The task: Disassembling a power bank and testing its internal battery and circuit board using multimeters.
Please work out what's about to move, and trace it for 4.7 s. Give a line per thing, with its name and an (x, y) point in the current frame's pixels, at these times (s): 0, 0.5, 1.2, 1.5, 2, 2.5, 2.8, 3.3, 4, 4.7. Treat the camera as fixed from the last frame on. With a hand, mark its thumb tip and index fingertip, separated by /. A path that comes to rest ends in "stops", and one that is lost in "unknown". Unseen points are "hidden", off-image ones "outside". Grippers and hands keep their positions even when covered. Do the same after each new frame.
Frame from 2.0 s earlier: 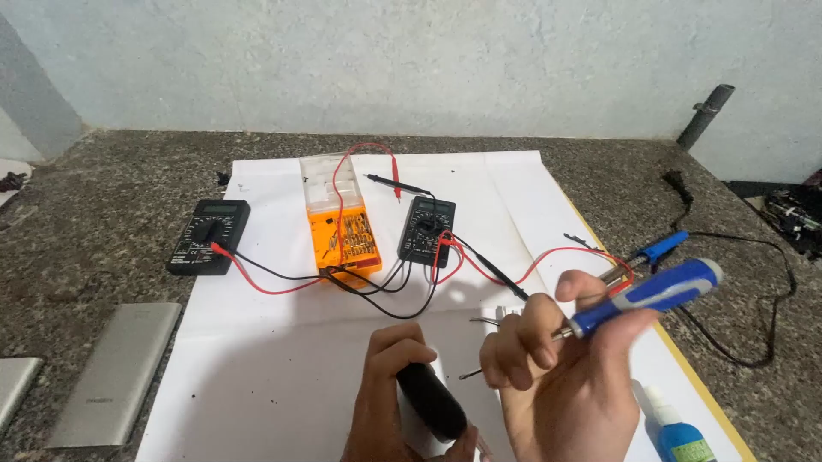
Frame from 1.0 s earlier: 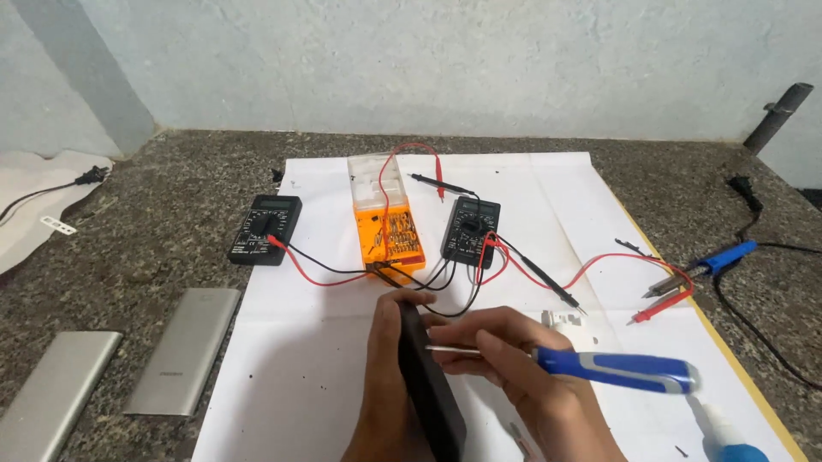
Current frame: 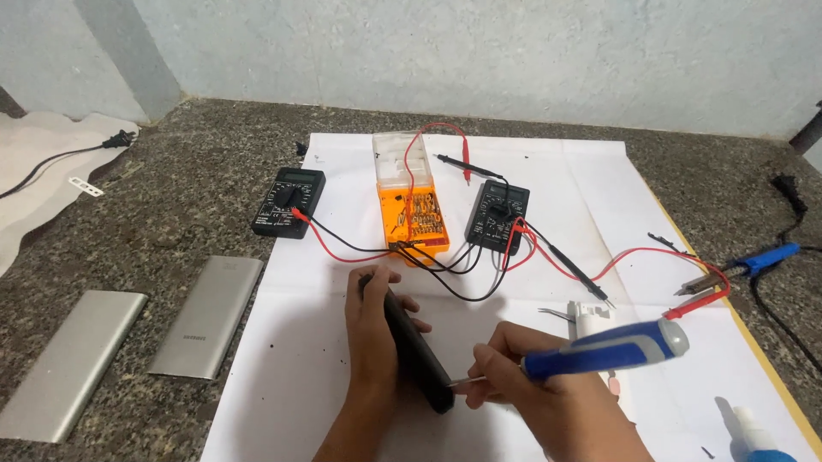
blue and grey screwdriver: (578, 357) (577, 357) (555, 343) (546, 352) (491, 353) (581, 330) (621, 357) (589, 335) (628, 364) (634, 361)
black power bank body with circuit board: (411, 344) (411, 347) (415, 346) (416, 344) (417, 357) (420, 350) (432, 347) (451, 363) (456, 370) (456, 371)
left hand: (381, 268)/(395, 275) (380, 272)/(392, 280) (384, 273)/(400, 287) (392, 282)/(395, 288) (402, 288)/(400, 296) (403, 267)/(402, 270) (426, 281)/(418, 268) (443, 292)/(464, 289) (460, 305)/(469, 300) (457, 306)/(467, 299)
right hand: (480, 347)/(483, 383) (470, 349)/(477, 403) (462, 369)/(459, 402) (456, 376)/(457, 388) (458, 368)/(485, 376) (490, 330)/(485, 317) (553, 329)/(530, 291) (512, 303)/(514, 323) (588, 318)/(563, 371) (586, 315)/(568, 370)

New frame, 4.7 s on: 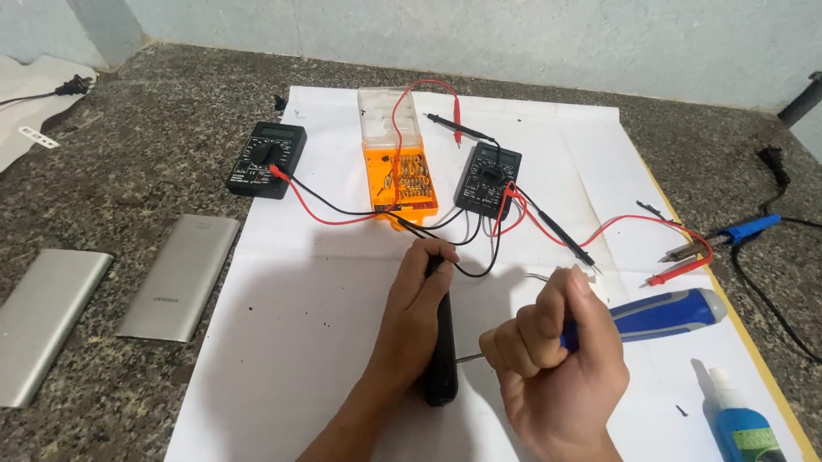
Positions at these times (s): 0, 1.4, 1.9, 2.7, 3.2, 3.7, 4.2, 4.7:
blue and grey screwdriver: (623, 322) (592, 352) (653, 308) (604, 333) (517, 377) (616, 334) (562, 260) (518, 285)
black power bank body with circuit board: (441, 334) (451, 342) (458, 345) (457, 344) (451, 347) (455, 351) (427, 347) (418, 344)
silver pouch battery: hidden hidden hidden hidden hidden (473, 333) (437, 327) (425, 328)
left hand: (443, 269)/(454, 261) (457, 277)/(472, 269) (460, 280)/(479, 273) (459, 282)/(479, 274) (465, 287)/(479, 277) (460, 286)/(480, 277) (430, 279)/(442, 271) (439, 285)/(443, 261)
right hand: (577, 277)/(556, 331) (499, 325)/(510, 330) (557, 268)/(581, 343) (494, 294)/(527, 356) (432, 330)/(476, 390) (509, 306)/(545, 352) (515, 271)/(545, 293) (511, 302)/(528, 294)

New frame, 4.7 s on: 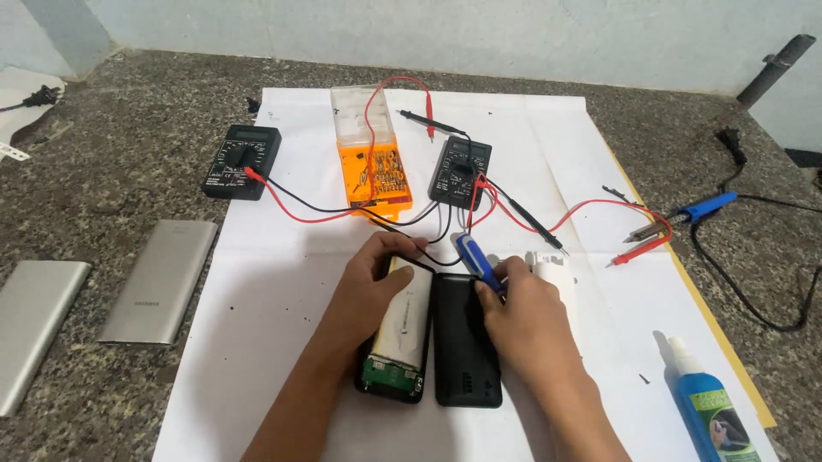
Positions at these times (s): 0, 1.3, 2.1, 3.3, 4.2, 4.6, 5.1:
blue and grey screwdriver: (482, 267) (497, 258) (487, 272) stops
black power bank body with circuit board: (396, 330) (385, 344) (391, 326) (392, 333) (393, 337) (393, 341) (392, 344)
silver pouch battery: (402, 314) (397, 327) (420, 330) (392, 340) (396, 345) (398, 349) (397, 353)
left hand: (413, 273)/(416, 250) (406, 295)/(419, 270) (390, 364)/(447, 304) (356, 279)/(374, 264) (360, 283)/(378, 267) (367, 284)/(374, 270) (368, 282)/(375, 273)
right hand: (483, 286)/(499, 278) (529, 302)/(509, 255) (447, 287)/(433, 274) (372, 298)/(382, 288) (367, 292)/(388, 291) stops

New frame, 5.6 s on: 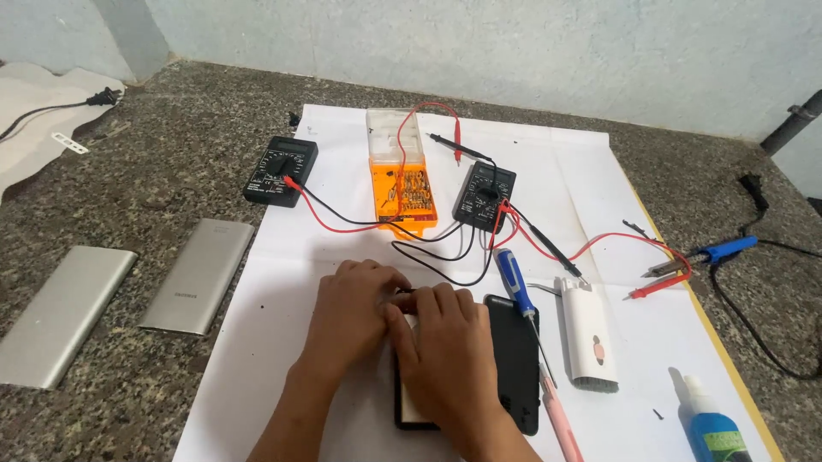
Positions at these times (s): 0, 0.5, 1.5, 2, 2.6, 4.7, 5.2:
black power bank body with circuit board: (421, 359) (424, 365) (425, 369) (451, 332) stops
silver pouch battery: (417, 372) (420, 378) (488, 381) (541, 364) (485, 308) (522, 326) (509, 318)
left hand: (390, 300)/(406, 293) (404, 296)/(408, 295) (412, 297)/(410, 293) (517, 379)/(495, 360) (494, 325)/(526, 319) unknown
right hand: (392, 311)/(402, 309) (395, 305)/(410, 315) (515, 282)/(521, 301) (600, 271)/(573, 278) (530, 254)/(494, 258) (593, 273)/(474, 255) (558, 308)/(445, 268)

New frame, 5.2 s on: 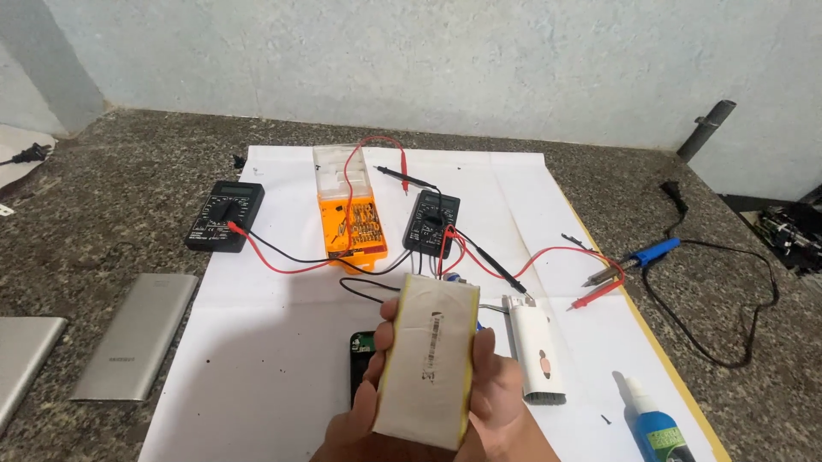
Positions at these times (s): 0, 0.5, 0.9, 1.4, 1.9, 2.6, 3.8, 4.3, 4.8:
black power bank body with circuit board: (363, 376) (363, 376) (363, 376) (363, 376) (374, 407) (381, 406) (377, 412) stops
silver pouch battery: (428, 362) (427, 348) (448, 315) (454, 343) (420, 356) (426, 343) stops
right hand: (486, 339)/(385, 308) (497, 325)/(406, 291) (485, 293)/(451, 268) (437, 334)/(483, 331) (409, 330)/(447, 347) (430, 327)/(440, 305) (412, 350)/(400, 347) (407, 351)/(394, 334) (408, 341)/(406, 343)

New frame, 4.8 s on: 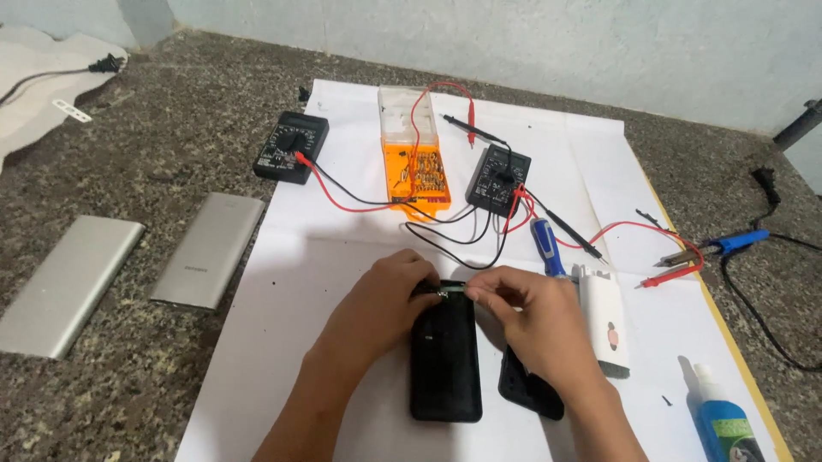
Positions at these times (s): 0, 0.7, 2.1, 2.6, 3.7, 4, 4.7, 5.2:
black power bank body with circuit board: (444, 352) (445, 351) (446, 350) (439, 312) stops
black multimeter: (290, 146) (290, 146) (290, 146) (297, 143) (323, 231) (327, 239) stops
red and black multimeter probes: (471, 127) (471, 127) (471, 127) (471, 127) (460, 117) (453, 111) (342, 168) (336, 167)
left hand: (437, 299)/(435, 292) (434, 297)/(431, 300) (428, 289)/(425, 267) (296, 187)/(260, 147) (350, 267)/(293, 231) (362, 283)/(322, 235) (355, 281)/(296, 238) (357, 282)/(294, 237)
right hand: (473, 292)/(470, 294) (461, 302)/(460, 296) (448, 301)/(464, 302) (464, 274)/(480, 263) (473, 136)/(464, 114) (456, 126)/(461, 126) (333, 173)/(355, 209) (309, 169)/(323, 215)

